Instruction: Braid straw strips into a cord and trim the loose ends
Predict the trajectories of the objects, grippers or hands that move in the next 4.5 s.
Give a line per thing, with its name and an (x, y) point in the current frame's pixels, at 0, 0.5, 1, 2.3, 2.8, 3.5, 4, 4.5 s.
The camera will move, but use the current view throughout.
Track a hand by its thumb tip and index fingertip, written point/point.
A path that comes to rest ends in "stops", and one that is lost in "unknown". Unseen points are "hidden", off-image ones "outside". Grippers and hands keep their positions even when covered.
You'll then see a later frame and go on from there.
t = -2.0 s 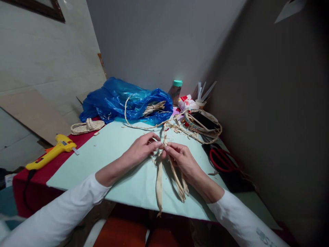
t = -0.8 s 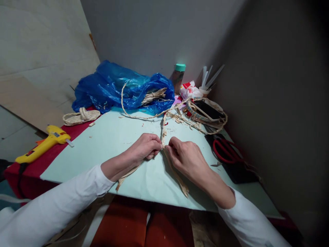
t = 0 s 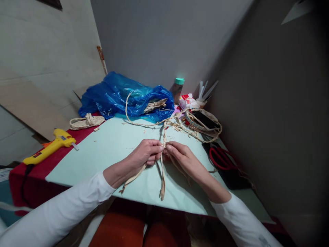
left hand: (166, 149)/(162, 152) (164, 152)/(162, 163) (163, 146)/(161, 155) (165, 151)/(164, 150) (158, 155)/(159, 163) (171, 151)/(170, 148) (167, 156)/(165, 159) (164, 159)/(163, 162)
right hand: (166, 146)/(166, 153) (163, 149)/(166, 161) (165, 147)/(163, 156) (165, 156)/(165, 163) (161, 152)/(167, 162) (167, 149)/(168, 158) (168, 156)/(165, 153) (166, 160)/(165, 164)

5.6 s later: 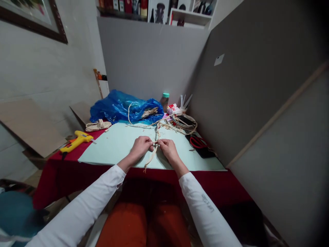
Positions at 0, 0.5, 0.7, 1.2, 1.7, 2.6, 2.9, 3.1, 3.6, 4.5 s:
left hand: (154, 143)/(154, 146) (161, 144)/(162, 146) (163, 138)/(160, 137) (161, 142)/(159, 142) (159, 141)/(158, 140) (159, 144)/(158, 144) (154, 137)/(153, 138) (160, 145)/(158, 146) (163, 141)/(162, 141) (158, 142)/(157, 141)
right hand: (156, 140)/(156, 142) (157, 139)/(156, 137) (157, 138)/(156, 136) (158, 143)/(159, 142) (157, 148)/(154, 150) (155, 141)/(154, 139) (155, 141)/(155, 138) (156, 141)/(155, 139) (157, 140)/(155, 138) (156, 148)/(154, 149)

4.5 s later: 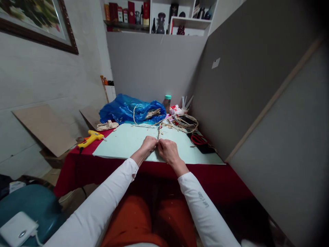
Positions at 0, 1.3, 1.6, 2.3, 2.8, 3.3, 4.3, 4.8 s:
left hand: (162, 139)/(161, 139) (159, 139)/(158, 138) (169, 151)/(168, 150) (163, 141)/(162, 141) (160, 142)/(160, 142) (162, 144)/(161, 143) (162, 140)/(161, 143) (163, 144)/(162, 144)

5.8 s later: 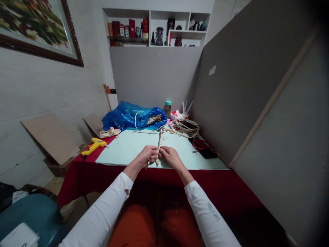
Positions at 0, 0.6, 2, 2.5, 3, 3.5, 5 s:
left hand: (163, 151)/(163, 150) (166, 168)/(170, 164) unknown
right hand: (158, 148)/(158, 150) (162, 147)/(159, 152) (163, 151)/(162, 155) (161, 154)/(160, 156) (157, 150)/(157, 148) (159, 148)/(158, 152) (161, 156)/(158, 158)

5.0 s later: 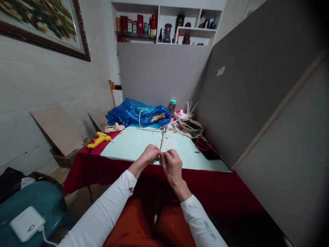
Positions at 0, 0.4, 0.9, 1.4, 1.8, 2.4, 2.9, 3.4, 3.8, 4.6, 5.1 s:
right hand: (164, 154)/(161, 156) (163, 157)/(160, 157) (163, 150)/(162, 154) (163, 150)/(163, 153) (165, 149)/(165, 150) (165, 154)/(164, 157) (162, 156)/(159, 159) (162, 150)/(162, 155) (162, 151)/(162, 160) (166, 149)/(161, 149) (165, 154)/(163, 154)

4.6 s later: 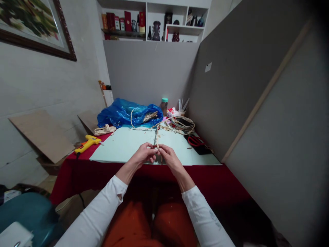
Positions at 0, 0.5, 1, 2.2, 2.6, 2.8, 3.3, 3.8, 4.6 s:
braided straw cord: (157, 139) (155, 140) (155, 140) (153, 139) (153, 139) (154, 138) (154, 138) (151, 136) (148, 122)
left hand: (160, 150)/(155, 149) (157, 152)/(157, 153) (157, 153)/(157, 153) (149, 156)/(153, 159) (150, 161)/(158, 157) (153, 157)/(158, 156) (158, 149)/(157, 152) (154, 142)/(152, 149) (145, 122)/(144, 126)
right hand: (158, 148)/(153, 149) (157, 153)/(155, 153) (156, 155)/(154, 158) (153, 152)/(150, 158) (153, 151)/(153, 157) (155, 149)/(154, 155) (155, 148)/(154, 157) (158, 143)/(157, 152) (156, 177)/(150, 163)

